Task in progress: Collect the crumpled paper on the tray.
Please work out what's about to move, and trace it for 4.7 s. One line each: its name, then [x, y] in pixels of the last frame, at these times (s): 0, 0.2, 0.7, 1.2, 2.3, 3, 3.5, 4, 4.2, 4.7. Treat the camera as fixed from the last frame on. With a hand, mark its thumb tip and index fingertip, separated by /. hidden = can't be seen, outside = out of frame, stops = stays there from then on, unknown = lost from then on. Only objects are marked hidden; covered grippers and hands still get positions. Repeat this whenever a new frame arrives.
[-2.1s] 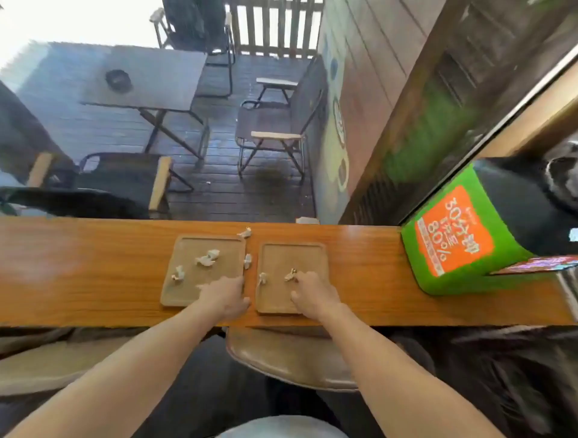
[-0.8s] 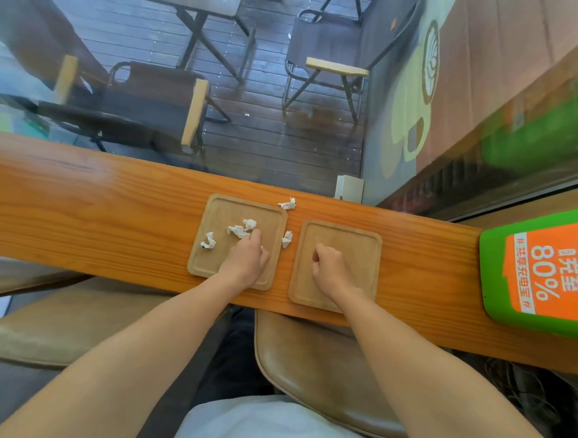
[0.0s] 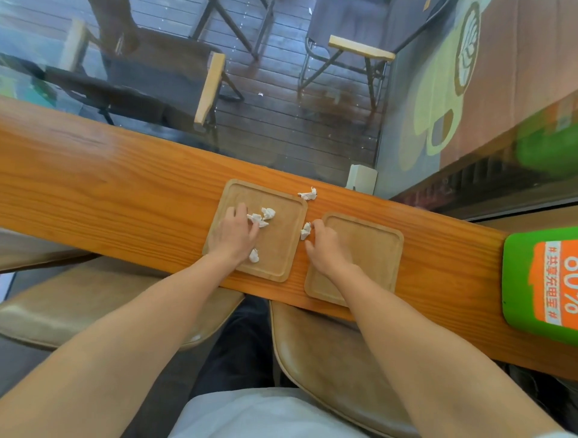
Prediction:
crumpled paper with a pointed tail: [309, 194] [309, 194] [309, 194] [309, 194] [309, 194] [310, 199] [321, 215] hidden hidden hidden
oblong crumpled paper: [305, 231] [305, 230] [303, 246] [311, 249] hidden hidden hidden hidden hidden hidden
left hand: [254, 218]/[245, 214] [257, 216]/[247, 212] [264, 225]/[252, 224] [264, 230]/[260, 230] [260, 252]/[243, 251] [260, 246]/[247, 248] [264, 260]/[261, 272] [259, 260]/[257, 275] [255, 247]/[244, 264] [237, 239]/[215, 231]
right hand: [308, 238]/[310, 230] [303, 234]/[308, 229] [305, 243]/[306, 248] [312, 249]/[312, 251] [314, 220]/[314, 216] [312, 198]/[314, 203] [324, 219]/[326, 227] [324, 235]/[313, 245] [300, 226]/[298, 235] [267, 220]/[265, 200]

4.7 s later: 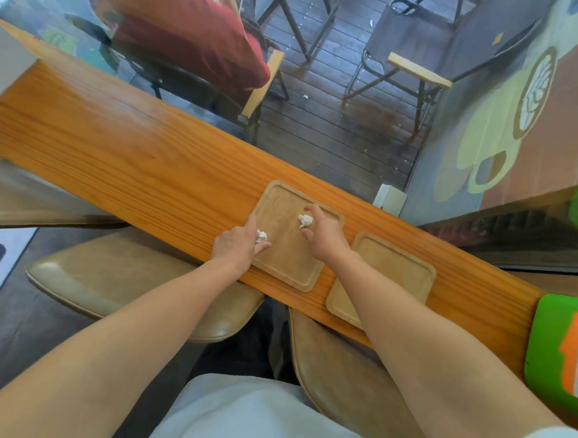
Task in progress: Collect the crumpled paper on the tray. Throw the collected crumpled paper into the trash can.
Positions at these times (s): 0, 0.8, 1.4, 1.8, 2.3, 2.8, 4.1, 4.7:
left hand: [271, 241]/[251, 228] [285, 259]/[275, 267] [363, 320]/[350, 324] [417, 403]/[404, 394] outside outside [405, 383]/[409, 386] [407, 385]/[418, 381]
right hand: [304, 228]/[305, 207] [341, 260]/[337, 262] [408, 350]/[407, 358] outside outside outside [424, 412]/[425, 410] [429, 410]/[430, 403]

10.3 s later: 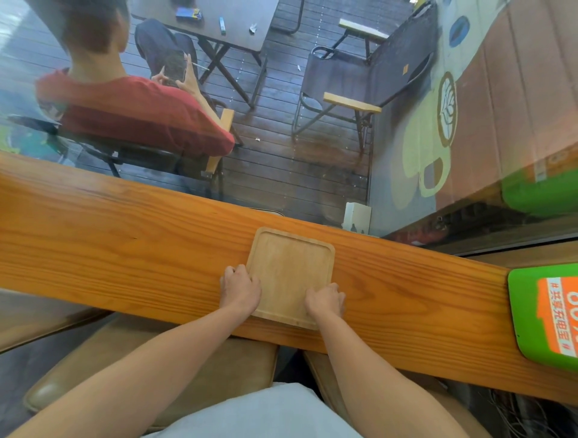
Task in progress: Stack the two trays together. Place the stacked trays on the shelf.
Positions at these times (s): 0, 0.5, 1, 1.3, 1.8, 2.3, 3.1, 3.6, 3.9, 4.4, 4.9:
wooden tray with a small dark spot: [289, 277] [284, 281] [283, 287] [291, 279] [353, 296] outside outside outside outside outside outside
square wooden tray: hidden hidden [279, 296] [289, 286] [350, 305] outside outside outside outside outside outside
left hand: [250, 272]/[245, 275] [250, 265]/[242, 281] [255, 267]/[247, 273] [258, 262]/[259, 268] [326, 267]/[312, 279] outside outside outside outside outside outside
right hand: [313, 290]/[332, 288] [311, 280]/[322, 295] [316, 290]/[320, 302] [327, 289]/[322, 290] [409, 317]/[394, 318] outside outside outside outside outside outside

